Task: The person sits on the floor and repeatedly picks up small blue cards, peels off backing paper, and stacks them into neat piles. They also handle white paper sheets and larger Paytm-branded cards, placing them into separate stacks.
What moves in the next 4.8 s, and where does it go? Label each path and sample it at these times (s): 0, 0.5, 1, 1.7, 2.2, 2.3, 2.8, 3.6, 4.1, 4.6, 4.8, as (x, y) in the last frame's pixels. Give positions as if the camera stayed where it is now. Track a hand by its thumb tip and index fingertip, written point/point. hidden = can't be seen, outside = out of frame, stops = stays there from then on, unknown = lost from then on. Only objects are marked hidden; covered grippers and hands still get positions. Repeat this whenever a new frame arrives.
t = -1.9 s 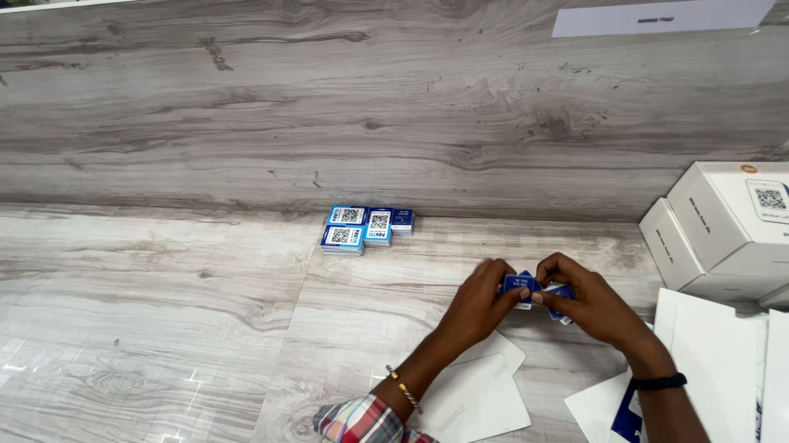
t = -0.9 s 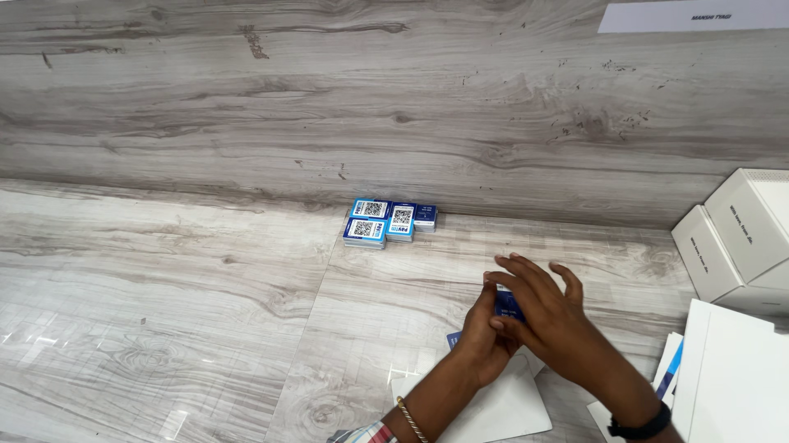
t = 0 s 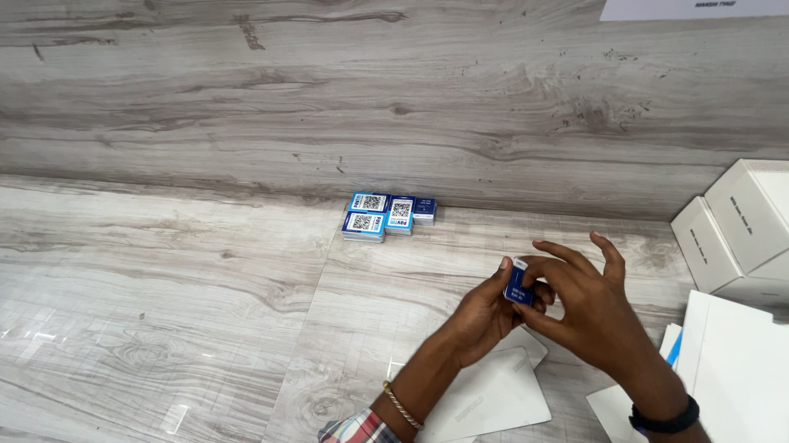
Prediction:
small stack of blue SIM cards: (520, 284) (508, 277) (442, 222) (414, 202) (413, 203) (413, 203) (411, 204) (433, 229) stops
blue SIM card: (453, 335) (453, 335) (453, 335) (453, 335) (453, 335) (453, 335) (453, 335) (465, 352) (464, 361) (471, 357) (474, 355)
bunch of large white-backed Paytm QR cards: (491, 388) (491, 388) (491, 388) (491, 388) (491, 388) (491, 388) (491, 388) (489, 398) (571, 314) stops
bunch of small white Paytm UPI cards: hidden hidden hidden hidden hidden hidden hidden hidden (593, 369) (587, 360) (640, 350)
left hand: (500, 257)/(541, 287) (508, 254)/(522, 232) (426, 210)/(450, 207) (404, 229)/(394, 212) (404, 231)/(394, 215) (404, 231)/(394, 215) (403, 227)/(397, 212) (457, 363)/(468, 338) (470, 378)/(472, 348) (503, 404)/(527, 370) outside/(548, 440)
right hand: (519, 314)/(522, 275) (508, 305)/(515, 278) (447, 249)/(451, 229) (418, 225)/(423, 211) (416, 225)/(422, 214) (416, 225)/(421, 212) (420, 229)/(425, 216) (517, 391)/(513, 349) (611, 327)/(639, 293) (572, 372)/(575, 346) (622, 330)/(625, 321)

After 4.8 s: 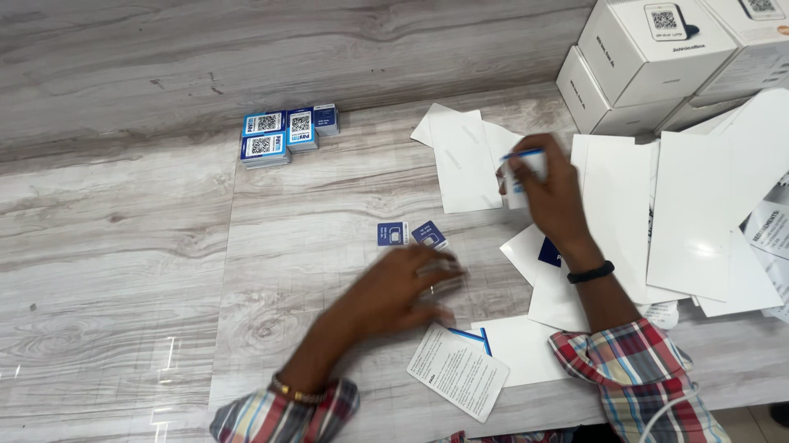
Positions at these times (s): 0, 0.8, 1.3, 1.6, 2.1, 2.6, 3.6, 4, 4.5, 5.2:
bunch of small white Paytm UPI cards: (524, 175) (469, 223) (494, 173) (421, 262) (410, 270) (404, 262) (410, 242) (412, 238) (409, 234) (404, 233)
printed instruction leaflet: (457, 373) (389, 238) (435, 286) stops
left hand: (453, 325)/(464, 278) (389, 234)/(389, 225) (421, 253)/(398, 211) (394, 232)/(417, 208) (376, 240)/(431, 228) (379, 227)/(421, 235) (382, 228)/(415, 214) (396, 230)/(404, 212) (395, 234)/(403, 208) (384, 229)/(394, 196)
right hand: (507, 162)/(510, 155) (456, 213)/(450, 182) (492, 173)/(485, 166) (417, 249)/(417, 227) (400, 260)/(411, 244) (406, 298)/(403, 252) (413, 281)/(423, 253) (416, 279)/(427, 254) (419, 276)/(424, 246) (418, 273)/(419, 238)

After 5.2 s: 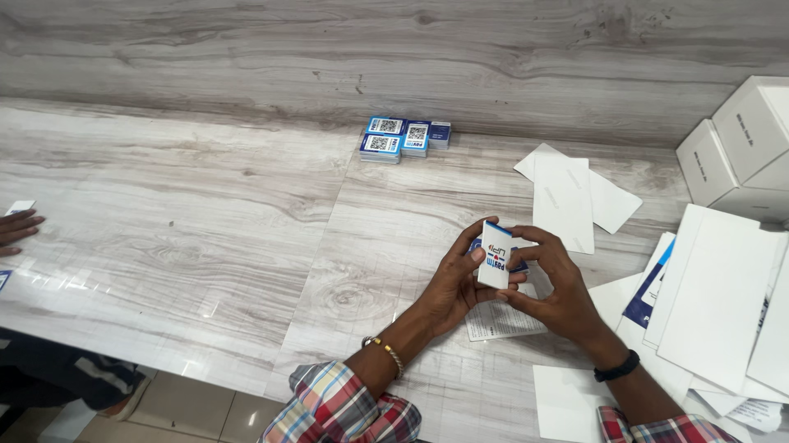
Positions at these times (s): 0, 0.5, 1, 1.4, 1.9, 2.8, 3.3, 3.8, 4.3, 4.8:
bunch of large white-backed Paytm QR cards: (567, 199) (567, 199) (567, 199) (567, 199) (567, 199) (567, 199) (567, 199) (567, 199) (567, 199) (564, 216)
bunch of small white Paytm UPI cards: (496, 255) (462, 170) (412, 124) (412, 131) stops
left hand: (481, 245)/(492, 218) (409, 149)/(405, 132) (381, 128)/(388, 115) (383, 129)/(387, 117) (399, 139)/(388, 121) (403, 141)/(387, 120) (403, 141)/(386, 120) (403, 137)/(396, 112) (503, 208)/(507, 193) (541, 171)/(537, 159)
right hand: (498, 297)/(508, 264) (469, 200)/(478, 168) (413, 144)/(421, 119) (414, 151)/(420, 127) (413, 152)/(418, 128) (416, 148)/(417, 127) (415, 148)/(417, 126) (406, 157)/(407, 141) (523, 257)/(529, 245) (588, 249)/(593, 237)

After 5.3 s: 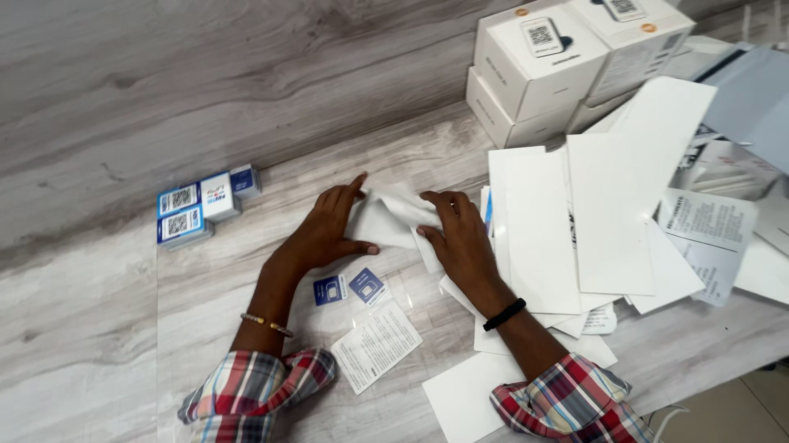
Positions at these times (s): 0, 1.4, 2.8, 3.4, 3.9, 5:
blue SIM card: (329, 289) (329, 289) hidden (337, 296) (334, 288) (332, 263)
bunch of large white-backed Paytm QR cards: (397, 219) (372, 209) (442, 192) (435, 206) stops
left hand: (380, 248)/(366, 175) (383, 241)/(368, 217) (350, 266)/(338, 230) (337, 310)/(321, 292) (333, 292)/(321, 266) (320, 277)/(323, 258)
right hand: (419, 229)/(425, 195) (397, 262)/(383, 219) (455, 216)/(471, 179) (379, 308)/(366, 286) (371, 297)/(361, 266) (367, 301)/(360, 272)

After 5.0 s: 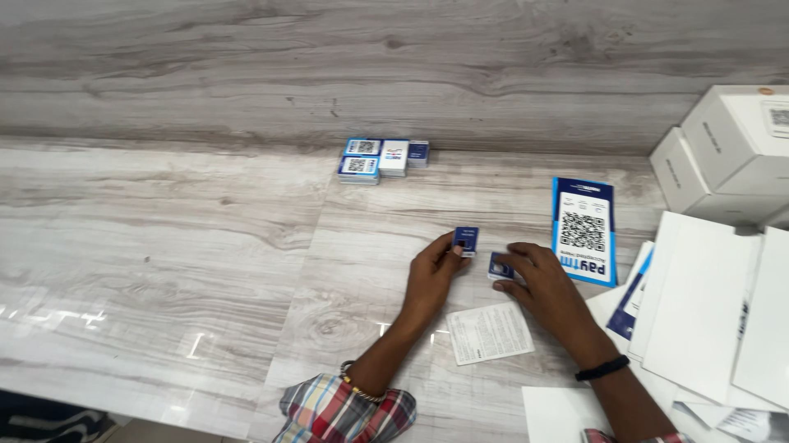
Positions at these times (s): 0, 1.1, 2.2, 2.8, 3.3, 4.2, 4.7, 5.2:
blue SIM card: (465, 241) (479, 257) (438, 185) (415, 144) stops
blue SIM card: (502, 266) (483, 253) (440, 183) (415, 143) stops
left hand: (459, 246)/(463, 233) (464, 248)/(480, 243) (420, 168)/(439, 164) (389, 150)/(392, 141) (389, 152)/(392, 142) (391, 153)/(392, 145) (392, 149)/(394, 140) (458, 177)/(469, 171)
right hand: (493, 285)/(496, 258) (479, 253)/(487, 227) (443, 204)/(443, 187) (416, 155)/(418, 145) (418, 155)/(419, 146) (411, 155)/(414, 145) (408, 163)/(406, 154) (529, 258)/(583, 225)

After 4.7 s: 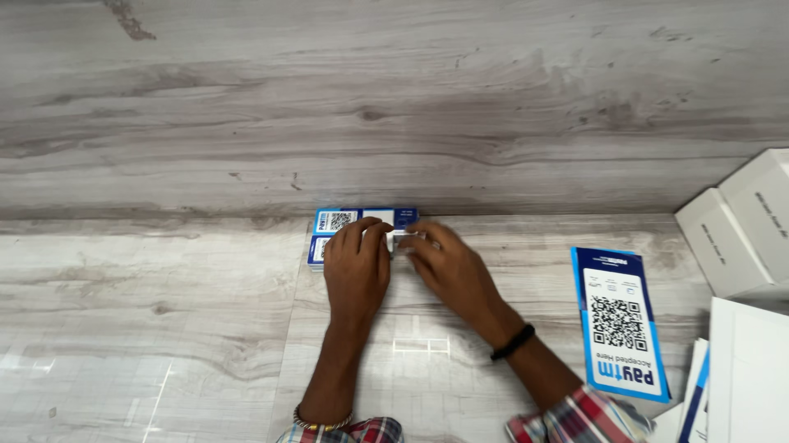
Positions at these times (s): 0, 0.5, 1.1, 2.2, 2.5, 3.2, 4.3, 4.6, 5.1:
bunch of large white-backed Paytm QR cards: (619, 322) (618, 315) (618, 313) (698, 348) (722, 316) outside outside stops
stack of long white sheets: (752, 373) (752, 373) (752, 373) (715, 325) (735, 307) (704, 290) (559, 359) (541, 365) (557, 387)
long white sheet: hidden hidden hidden hidden hidden (704, 353) (704, 353) (688, 312) (658, 321)
left hand: (383, 238)/(385, 227) (477, 282)/(491, 275) (625, 313)/(601, 297) (614, 314)/(632, 315) (639, 281)/(645, 280) (720, 376)/(707, 296) outside/(562, 336) outside/(539, 338) (514, 406)/(516, 320)
right hand: (407, 258)/(403, 245) (567, 363)/(627, 321) (624, 367)/(645, 327) outside outside outside outside/(595, 417) (633, 391)/(685, 343) (612, 404)/(658, 340)

